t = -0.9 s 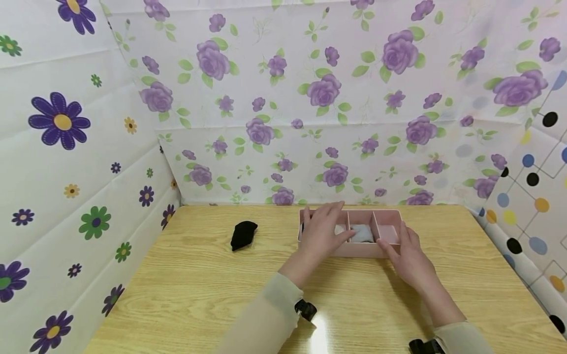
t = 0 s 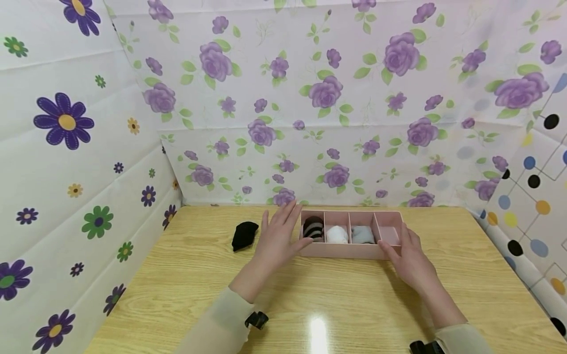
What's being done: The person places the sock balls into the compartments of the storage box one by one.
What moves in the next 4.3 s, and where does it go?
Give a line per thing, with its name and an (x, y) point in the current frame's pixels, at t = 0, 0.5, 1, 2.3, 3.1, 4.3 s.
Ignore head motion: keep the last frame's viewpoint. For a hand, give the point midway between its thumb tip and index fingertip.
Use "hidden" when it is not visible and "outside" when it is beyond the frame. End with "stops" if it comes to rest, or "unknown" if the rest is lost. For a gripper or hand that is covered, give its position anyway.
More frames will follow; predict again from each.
black sock ball: (245, 235) (245, 235) (245, 235) (246, 234) (246, 234) (265, 218)
left hand: (303, 220) (278, 224) (261, 226) (245, 231) (243, 232) (265, 217)

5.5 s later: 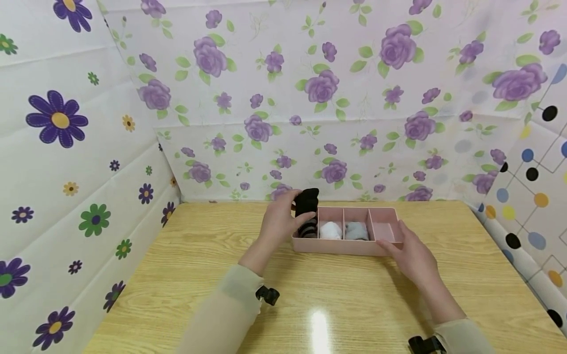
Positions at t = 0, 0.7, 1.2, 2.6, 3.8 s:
black sock ball: (307, 202) (336, 206) (357, 210) (379, 223) (382, 233)
left hand: (305, 202) (334, 204) (355, 209) (375, 218) (343, 220)

